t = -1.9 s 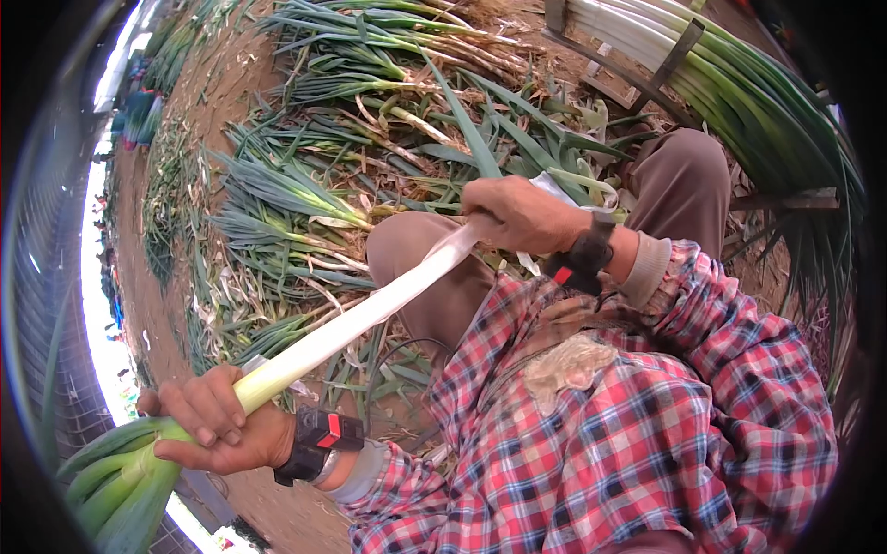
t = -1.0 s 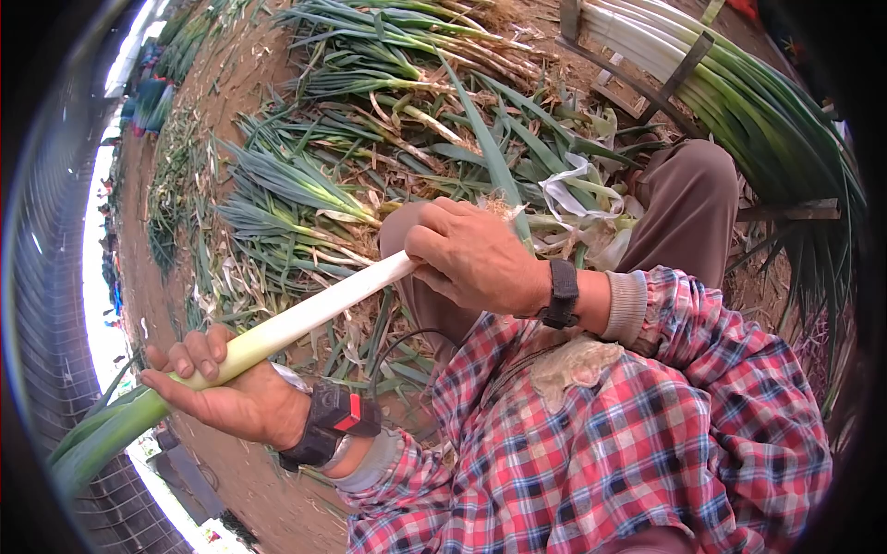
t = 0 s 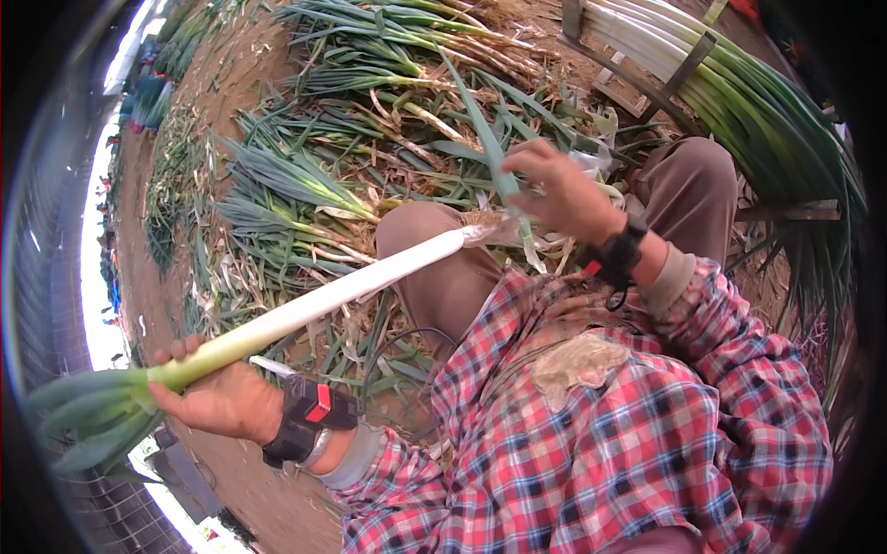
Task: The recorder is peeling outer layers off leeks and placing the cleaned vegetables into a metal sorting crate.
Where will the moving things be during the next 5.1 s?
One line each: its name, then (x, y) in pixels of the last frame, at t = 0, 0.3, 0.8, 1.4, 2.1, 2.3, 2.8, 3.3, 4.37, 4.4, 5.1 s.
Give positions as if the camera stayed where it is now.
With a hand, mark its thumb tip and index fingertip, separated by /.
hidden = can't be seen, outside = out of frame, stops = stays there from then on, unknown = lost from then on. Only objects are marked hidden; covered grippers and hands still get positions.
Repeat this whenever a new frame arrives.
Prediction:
long leek with white stalk: (256, 334) (239, 334) (256, 345) (262, 341) (280, 321) (256, 347) (225, 318) (235, 204) (428, 101) (419, 105) outside
left hand: (153, 369)/(160, 358) (144, 379)/(146, 353) (140, 395)/(138, 349) (136, 384)/(138, 358) (160, 341)/(190, 349) (131, 388)/(165, 394) (185, 322)/(183, 302) (162, 280)/(168, 249) (249, 156)/(278, 133) (248, 157)/(276, 134) outside
right hand: (520, 201)/(514, 178) (437, 290)/(422, 261) (442, 282)/(446, 260) (436, 284)/(442, 265) (521, 235)/(522, 224) (561, 220)/(550, 198) (497, 222)/(507, 204) (675, 84)/(670, 73) (671, 83)/(674, 92) (678, 84)/(681, 92) (633, 90)/(611, 28)

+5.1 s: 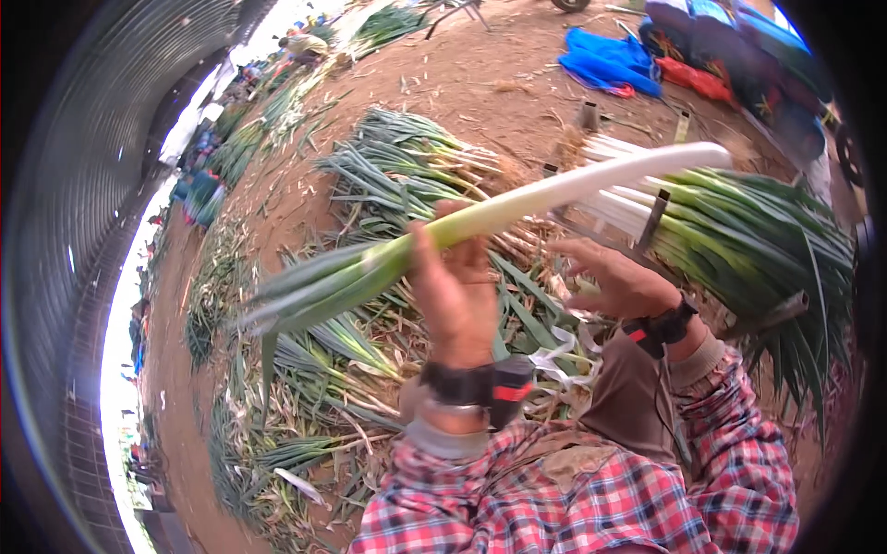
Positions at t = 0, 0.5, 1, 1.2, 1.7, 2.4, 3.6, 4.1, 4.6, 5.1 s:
long leek with white stalk: (471, 222) (747, 137) hidden (729, 48) (695, 155) (691, 174) (669, 148) hidden hidden hidden
thick leek with broad leaves: (427, 288) (427, 288) (427, 288) (427, 288) (427, 288) (427, 288) (427, 288) (427, 288) (426, 280) (425, 323)
left hand: (412, 230)/(438, 208) (753, 130)/(759, 124) (682, 161)/(675, 157) (639, 161)/(631, 153) (636, 175)/(623, 160) (629, 170)/(619, 148) (620, 171)/(621, 158) (484, 339)/(485, 332) (453, 328)/(461, 333) (413, 319)/(426, 322)
right hand: (573, 296)/(555, 240) (712, 115)/(702, 80) unknown

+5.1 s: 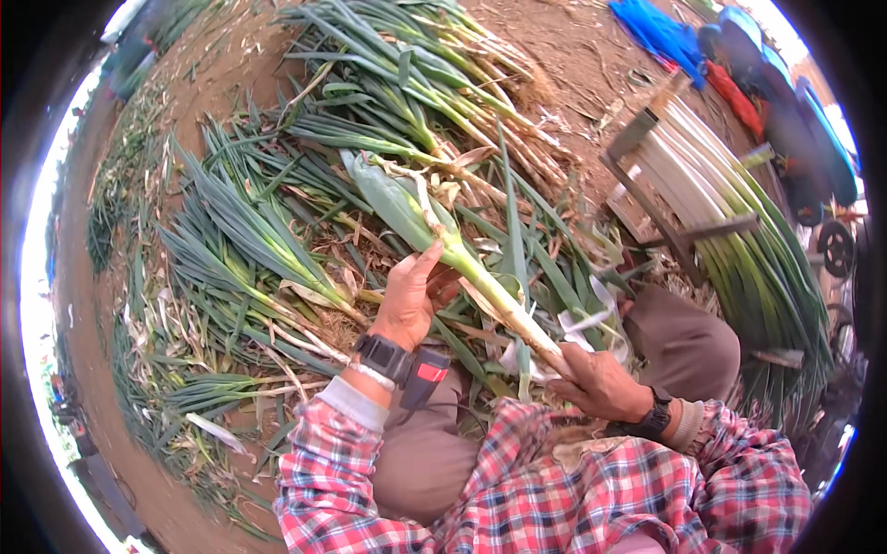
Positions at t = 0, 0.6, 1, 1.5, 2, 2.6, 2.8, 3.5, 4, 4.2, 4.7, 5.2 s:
thick leek with broad leaves: (457, 256) (403, 414) (473, 403) (532, 411) (476, 422) (241, 441) (358, 496) (486, 485) (486, 470) (472, 466) (480, 444) (437, 491)
left hand: (431, 242)/(442, 248) (358, 409)/(401, 354) (495, 358)/(496, 326) (552, 369)/(542, 352) (424, 374)/(420, 315) (133, 513)/(155, 428) (220, 549)/(320, 450) outside/(476, 444) outside/(482, 443) (478, 553)/(475, 445) (437, 524)/(498, 411) outside/(565, 509)
right hand: (550, 388)/(562, 364) (516, 440)/(501, 441) (540, 455)/(552, 441) (568, 446)/(583, 433) (585, 491)/(591, 477) (567, 466)/(565, 430) (498, 537)/(478, 495) (555, 521)/(578, 511) (549, 501)/(566, 476) (559, 484)/(575, 456) (535, 518)/(576, 469) (582, 407)/(586, 391)

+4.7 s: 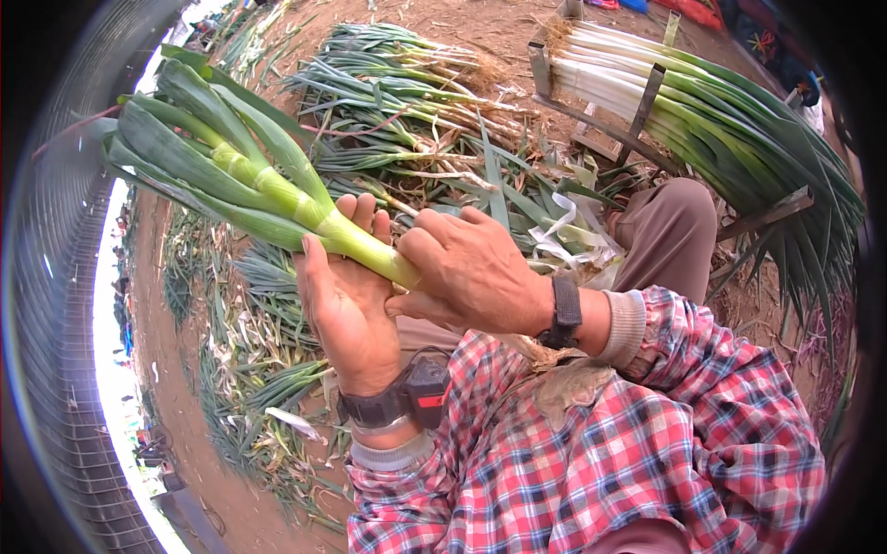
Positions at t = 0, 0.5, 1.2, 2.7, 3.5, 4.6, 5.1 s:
thick leek with broad leaves: (340, 233) (319, 256) (311, 235) (289, 266) (301, 280) (306, 287) (251, 310)
left hand: (295, 244)/(331, 203) (273, 256)/(312, 201) (269, 238)/(301, 176) (255, 243)/(263, 220) (288, 283)/(274, 258) (294, 286)/(281, 269) (169, 301)/(191, 268)
right hand: (398, 305)/(416, 258) (434, 228)/(448, 225) (430, 322)/(402, 311) (513, 326)/(526, 308) (393, 330)/(393, 306) (444, 357)/(444, 341) (549, 334)/(549, 322)

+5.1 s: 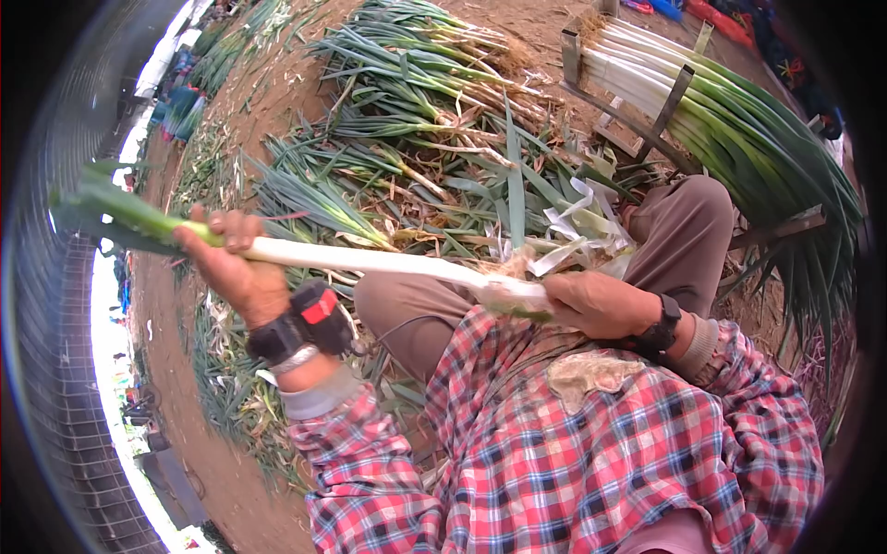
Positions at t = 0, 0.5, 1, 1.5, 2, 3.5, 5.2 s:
thick leek with broad leaves: (256, 248) (217, 271) (252, 260) (250, 297) (270, 330) (269, 347) hidden
left hand: (170, 236)/(198, 204) (120, 281)/(143, 231) (146, 280)/(171, 265) (141, 310)/(159, 277) (170, 347)/(184, 323) (155, 378)/(172, 347) (519, 83)/(498, 42)
right hand: (558, 310)/(559, 299) (492, 306)/(488, 286) (476, 249)/(475, 254) (533, 242)/(526, 224) (455, 285)/(456, 274) (451, 302)/(449, 283) unknown

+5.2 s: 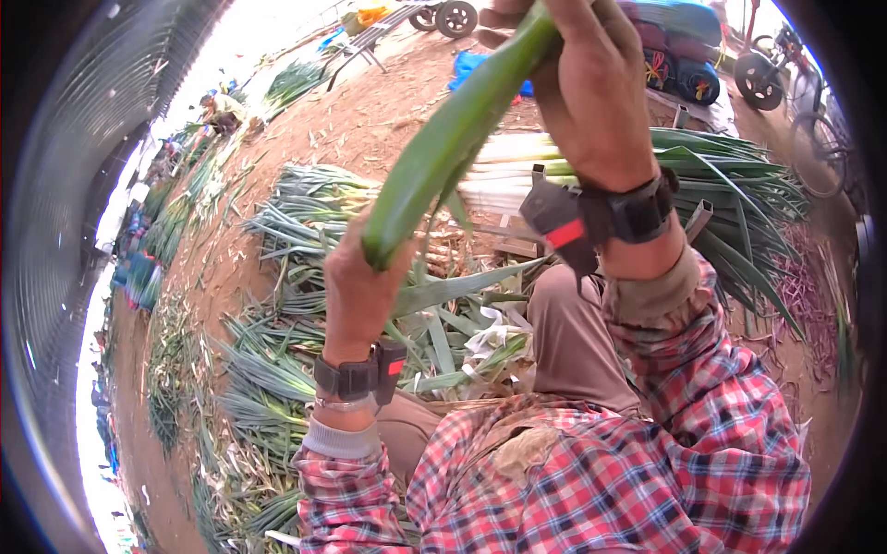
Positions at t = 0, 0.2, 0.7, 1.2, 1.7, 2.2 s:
thick leek with broad leaves: (527, 42) (537, 27) outside outside (565, 84) (591, 132)
left hand: (391, 257)/(366, 225) (404, 283)/(397, 263) (478, 208)/(445, 176) (383, 218)/(386, 236) (443, 229)/(432, 213) (475, 190)/(469, 176)

